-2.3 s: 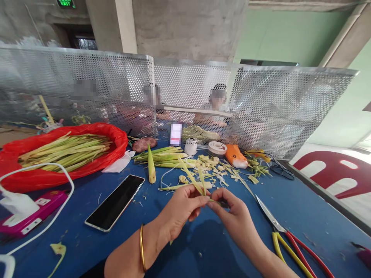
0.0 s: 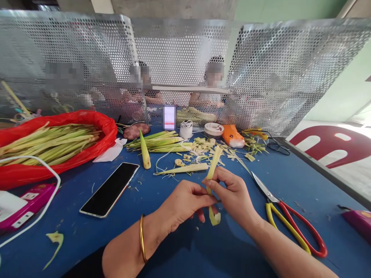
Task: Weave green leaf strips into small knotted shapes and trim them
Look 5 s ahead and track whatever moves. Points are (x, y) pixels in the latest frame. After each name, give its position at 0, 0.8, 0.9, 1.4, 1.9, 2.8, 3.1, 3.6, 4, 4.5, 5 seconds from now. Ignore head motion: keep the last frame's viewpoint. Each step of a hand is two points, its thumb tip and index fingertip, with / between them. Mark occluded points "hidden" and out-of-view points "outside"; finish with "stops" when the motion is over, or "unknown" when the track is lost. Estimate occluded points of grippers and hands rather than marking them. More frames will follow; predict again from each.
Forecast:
woven green leaf strips: (211, 198) (202, 188) (203, 188) (194, 173) (194, 171) (198, 176) (196, 172) (197, 178) (207, 185) (205, 185) (204, 182)
left hand: (220, 199)/(218, 211) (208, 181)/(207, 190) (209, 186)/(206, 193) (198, 169)/(201, 175) (197, 168)/(199, 170) (204, 177)/(206, 174) (202, 175)/(204, 171) (202, 175)/(199, 172) (209, 184)/(208, 182) (207, 184)/(207, 184) (205, 182)/(208, 182)
right hand: (207, 179)/(212, 192) (208, 179)/(208, 185) (208, 177)/(211, 186) (209, 175)/(208, 182) (207, 177)/(205, 180) (196, 189)/(204, 203) (204, 185)/(206, 194) (201, 185)/(205, 200) (210, 170)/(204, 177) (213, 166)/(208, 172) (204, 174)/(200, 183)

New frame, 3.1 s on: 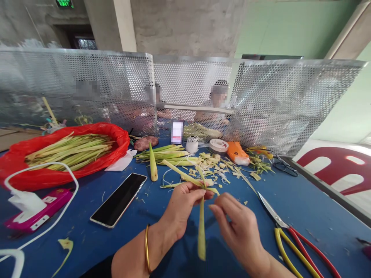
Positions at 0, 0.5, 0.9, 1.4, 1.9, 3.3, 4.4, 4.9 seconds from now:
woven green leaf strips: (204, 187) (205, 193) (214, 201) (212, 201) (211, 198) (217, 222) (201, 198) (203, 198)
left hand: (210, 190)/(212, 187) (209, 190)/(207, 187) (216, 200)/(216, 198) (214, 200)/(213, 200) (212, 198)/(215, 198) (226, 227)/(223, 235) (207, 191)/(208, 193) (207, 188)/(209, 196)
right hand: (211, 201)/(213, 211) (209, 201)/(212, 217) (217, 186)/(211, 193) (220, 182)/(215, 188) (211, 190)/(207, 198) (211, 194)/(209, 197) (205, 216)/(196, 219) (209, 191)/(218, 206)

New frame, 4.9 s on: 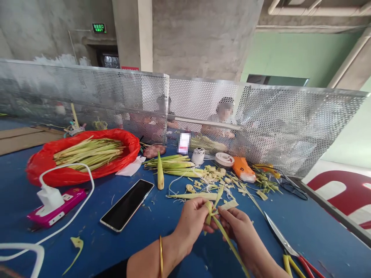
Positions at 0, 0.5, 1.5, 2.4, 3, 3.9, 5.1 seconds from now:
woven green leaf strips: (210, 211) (209, 207) (206, 209) (214, 213) (217, 207) (210, 199) (214, 203)
left hand: (215, 201)/(216, 209) (211, 199)/(215, 204) (211, 200)/(212, 202) (221, 208)/(216, 209) (226, 217)/(221, 207) (212, 198)/(207, 195) (214, 207)/(209, 202)
right hand: (216, 204)/(224, 221) (215, 206)/(218, 221) (217, 222)/(210, 219) (218, 210)/(222, 216) (219, 207)/(226, 217) (236, 206)/(227, 200) (223, 211)/(226, 224)

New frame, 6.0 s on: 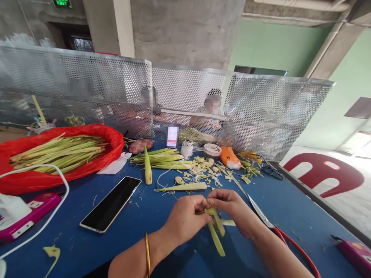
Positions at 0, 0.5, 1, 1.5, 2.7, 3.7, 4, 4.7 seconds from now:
woven green leaf strips: (210, 212) (219, 224) (212, 213) (205, 203) (201, 191) (195, 187) (206, 204) (211, 211)
left hand: (211, 218)/(211, 215) (222, 234)/(221, 225) (218, 219)/(217, 215) (211, 209)/(214, 202) (206, 192)/(206, 184) (203, 189)/(201, 183) (214, 205)/(214, 209) (218, 207)/(218, 214)
right hand: (207, 198)/(209, 205) (219, 179)/(221, 190) (217, 182)/(214, 184) (211, 196)/(210, 203) (200, 215)/(205, 223) (206, 199)/(211, 216) (210, 195)/(207, 196) (211, 189)/(209, 196)

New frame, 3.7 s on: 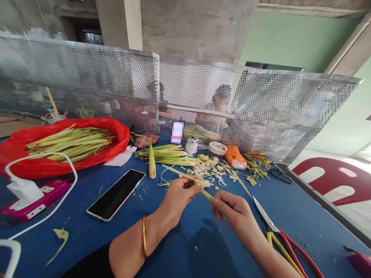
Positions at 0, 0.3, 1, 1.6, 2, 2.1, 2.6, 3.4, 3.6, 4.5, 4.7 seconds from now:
woven green leaf strips: (198, 184) (209, 201) (213, 209) (202, 196) (206, 203) (206, 204) (202, 194) (205, 189) (206, 191) (200, 186) (200, 188)
left hand: (206, 186)/(204, 180) (218, 203)/(217, 207) (222, 205)/(221, 213) (208, 191)/(209, 192) (212, 200)/(212, 205) (211, 200)/(213, 205) (211, 198)/(209, 195) (210, 192)/(214, 188) (210, 193)/(214, 189) (204, 189)/(205, 184) (207, 190)/(204, 184)
right hand: (210, 196)/(214, 214) (214, 193)/(210, 193) (215, 187)/(212, 194) (219, 190)/(214, 195) (221, 188)/(216, 193) (222, 187)/(217, 192) (220, 191)/(215, 205) (200, 202)/(197, 209) (200, 204)/(202, 219) (209, 199)/(211, 201) (208, 199)/(214, 216)

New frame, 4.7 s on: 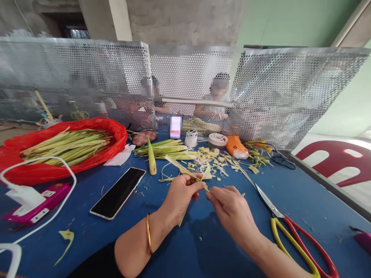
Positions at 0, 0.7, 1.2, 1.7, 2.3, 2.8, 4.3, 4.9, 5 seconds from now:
woven green leaf strips: (200, 181) (203, 184) (216, 215) (217, 210) (212, 198) (214, 202) (202, 185) stops
left hand: (208, 183)/(205, 177) (206, 180)/(210, 185) (224, 211)/(225, 219) (223, 200)/(224, 212) (219, 197)/(218, 197) (221, 204)/(220, 205) (208, 187)/(206, 180) (207, 185)/(206, 181) (207, 184)/(206, 181)
right hand: (209, 191)/(215, 208) (219, 181)/(215, 192) (211, 187)/(217, 196) (219, 180)/(218, 186) (214, 182)/(217, 191) (213, 181)/(216, 189) (203, 200)/(208, 214) (209, 193)/(211, 206) (210, 192)/(211, 205)

